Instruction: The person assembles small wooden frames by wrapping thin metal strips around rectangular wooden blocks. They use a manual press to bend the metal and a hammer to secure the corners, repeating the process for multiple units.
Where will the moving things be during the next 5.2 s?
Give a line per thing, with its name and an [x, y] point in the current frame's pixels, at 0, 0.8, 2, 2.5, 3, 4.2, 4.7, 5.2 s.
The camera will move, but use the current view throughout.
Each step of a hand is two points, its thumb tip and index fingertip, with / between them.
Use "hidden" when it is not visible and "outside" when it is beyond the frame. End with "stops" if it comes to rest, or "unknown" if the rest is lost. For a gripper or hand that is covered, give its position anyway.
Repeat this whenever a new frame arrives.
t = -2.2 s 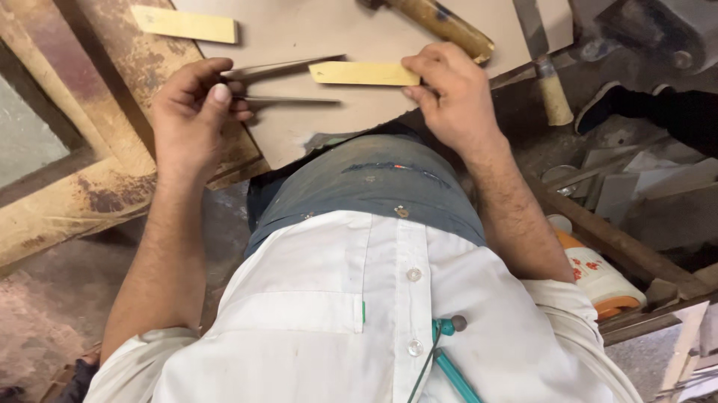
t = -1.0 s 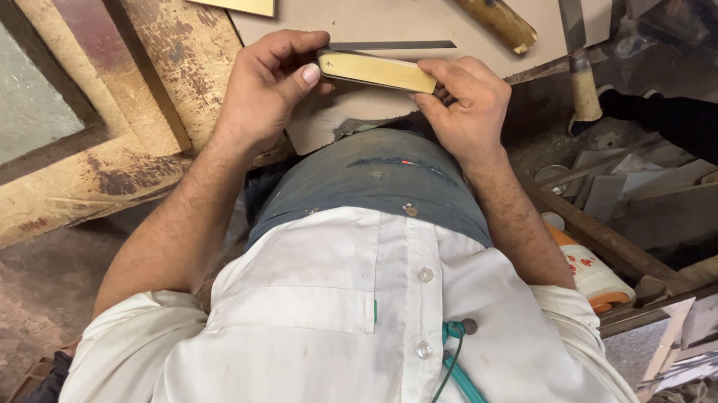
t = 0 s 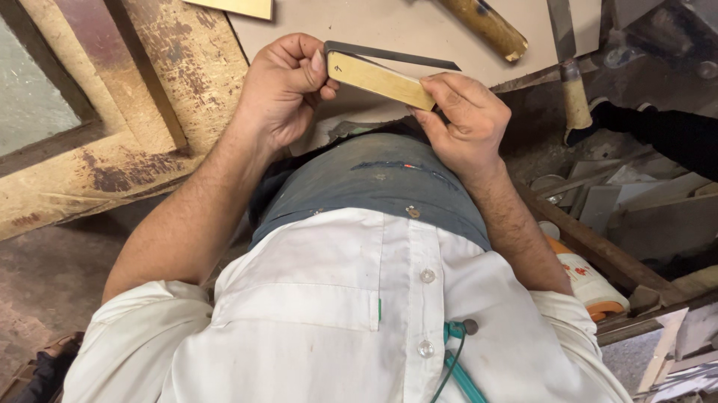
yellow wooden block: [381, 81] [390, 75] [411, 64] [416, 53] stops
U-shaped dark metal strip: [381, 54] [387, 46] [396, 28] outside hidden outside outside outside
long metal press lever: hidden hidden outside outside [676, 217] [677, 247] [674, 260] [687, 245]
left hand: [324, 52]/[324, 55] [333, 47]/[339, 49] [343, 28]/[346, 34] outside outside outside outside outside
right hand: [412, 106]/[423, 82] [416, 102]/[430, 75] [421, 101]/[443, 71] [462, 85]/[494, 50] [637, 217]/[669, 225] [640, 255]/[660, 262] [626, 247]/[641, 258] [627, 234]/[643, 246]

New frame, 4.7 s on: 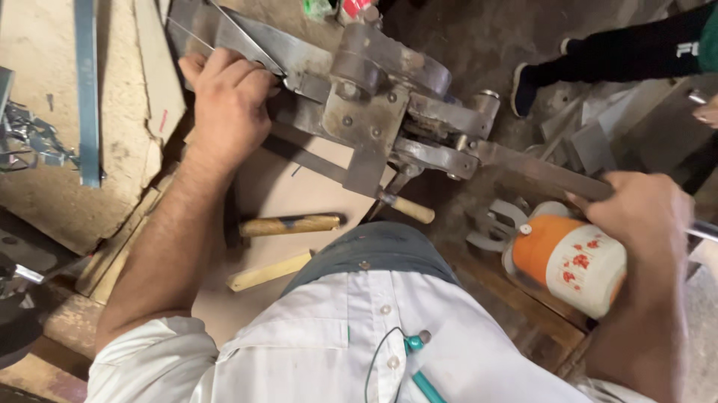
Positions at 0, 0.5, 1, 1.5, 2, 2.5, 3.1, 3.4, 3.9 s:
yellow wooden block: [270, 271] [270, 271] [270, 271] [255, 232] [235, 230] [246, 223] [242, 218] [254, 210] [265, 211]
U-shaped dark metal strip: [247, 40] [247, 50] [189, 196] [181, 228] [218, 218] [239, 207] [248, 192] [260, 185] [281, 183]
long metal press lever: [595, 188] [583, 176] [490, 165] stops
left hand: [259, 90]/[265, 84] [250, 89]/[254, 84] [192, 201]/[177, 194] [142, 238]/[153, 243] [187, 238]/[198, 234] [209, 229]/[207, 216] [223, 217]/[216, 198] [225, 215]/[223, 196] [271, 233]/[237, 193]
right hand: [568, 195]/[595, 190] [554, 188]/[585, 182] [297, 249]/[284, 219] [283, 236]/[281, 211] [268, 232]/[264, 207] [279, 217]/[272, 198] [289, 203]/[306, 159] [308, 183]/[312, 140] [319, 171]/[334, 133]

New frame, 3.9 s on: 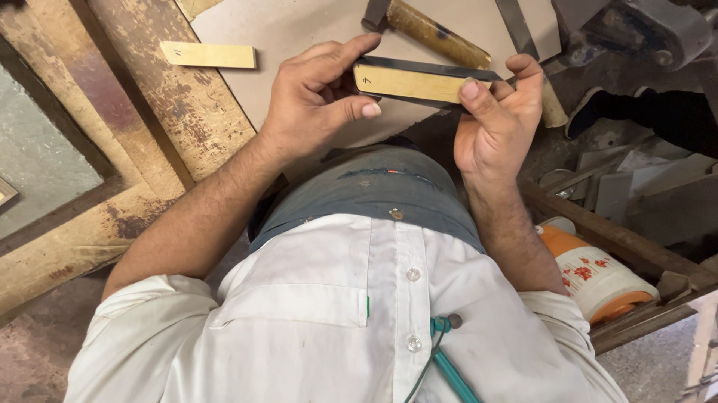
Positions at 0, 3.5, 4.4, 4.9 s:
yellow wooden block: [415, 85] [326, 117] stops
U-shaped dark metal strip: [424, 67] hidden hidden [194, 74]
hammer with wooden handle: [429, 31] hidden outside [427, 60]
right hand: [470, 85]/[511, 56] outside outside [433, 92]/[445, 57]

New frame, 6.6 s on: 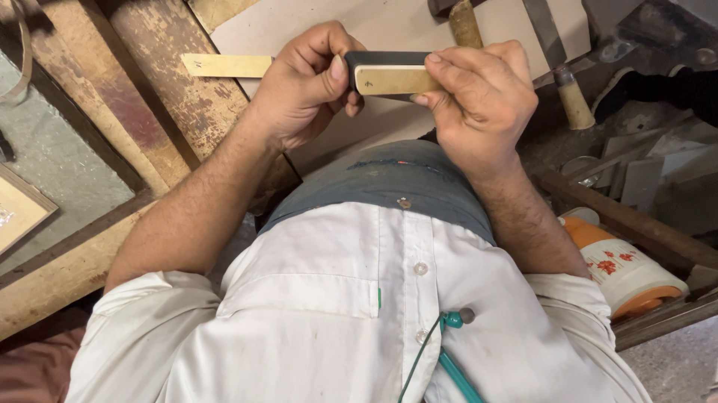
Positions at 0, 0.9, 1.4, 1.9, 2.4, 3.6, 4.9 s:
yellow wooden block: [404, 81] [369, 77] [357, 82] [361, 98] stops
U-shaped dark metal strip: [393, 58] [380, 80] [381, 83] [380, 79] [464, 6] outside outside
long metal press lever: outside outside outside outside outside [713, 252] outside
left hand: [345, 57]/[348, 64] [375, 65]/[361, 41] [372, 72]/[360, 54] [365, 61]/[371, 20] [449, 34]/outside outside outside
right hand: [411, 85]/[428, 61] [373, 107]/[390, 58] [366, 115]/[381, 46] [382, 98]/[388, 53] [446, 47]/[440, 40] [625, 236]/[644, 237] [652, 253]/[665, 237]

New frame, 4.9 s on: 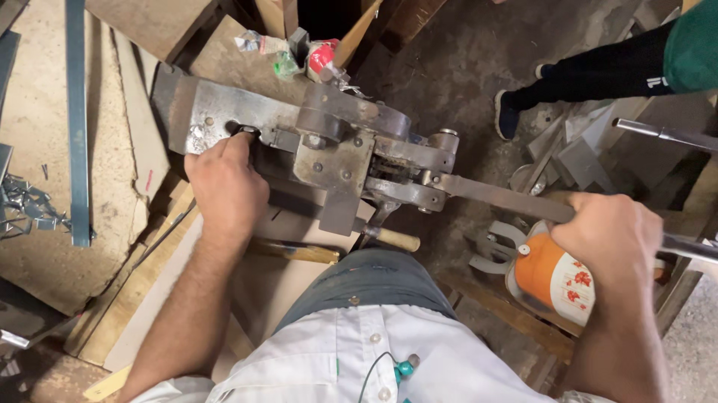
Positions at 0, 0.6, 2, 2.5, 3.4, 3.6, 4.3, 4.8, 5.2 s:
yellow wooden block: [238, 336] [238, 336] [238, 336] [227, 273] [274, 248] [274, 253] [281, 255] [285, 255] [274, 255]
U-shaped dark metal strip: [248, 132] [239, 130] [205, 292] [216, 283] [255, 273] [259, 271] [273, 250] [277, 250] [265, 250]
long metal press lever: [572, 215] [566, 204] [495, 143] stops
left hand: [242, 163]/[251, 138] [223, 159]/[241, 142] [209, 329]/[219, 323] [239, 314]/[197, 307] [245, 300]/[231, 282] [259, 302]/[236, 282] [270, 292]/[257, 277] [277, 287]/[263, 273] [265, 285]/[238, 267]
right hand: [553, 225]/[556, 204] [535, 211]/[544, 204] [292, 266]/[287, 254] [254, 286]/[256, 242] [297, 237]/[276, 216] [317, 232]/[303, 192] [303, 244]/[299, 225] [307, 244]/[299, 222] [303, 239]/[293, 219]

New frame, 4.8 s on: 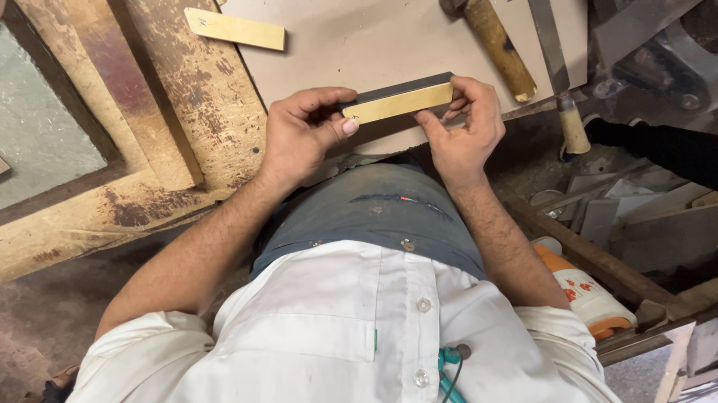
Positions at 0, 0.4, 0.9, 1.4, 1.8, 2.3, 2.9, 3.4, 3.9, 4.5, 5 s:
yellow wooden block: [397, 103] [404, 96] [430, 103] [536, 2] outside outside outside [703, 142] [693, 137] stops
U-shaped dark metal strip: [395, 90] [401, 80] [418, 82] outside outside outside outside [704, 146] [699, 147] [697, 155] [698, 149]
hammer with wooden handle: [496, 39] [496, 39] [496, 39] [486, 23] [476, 144] [504, 235] [542, 233] outside outside outside outside
left hand: [355, 126]/[352, 96] [367, 119]/[362, 70] [407, 129]/[408, 83] [512, 37]/outside outside outside [702, 161]/outside [667, 162]/outside [663, 158]/[717, 146] [657, 169]/[715, 153] [658, 165]/[712, 148]
right hand: [418, 112]/[450, 84] [430, 104]/[456, 76] [444, 115]/[466, 85] [464, 82]/[486, 51] [457, 169]/[471, 138] [467, 243]/[484, 232] [502, 240]/[517, 232] [641, 264]/[712, 254] [694, 252]/outside [713, 270]/outside outside

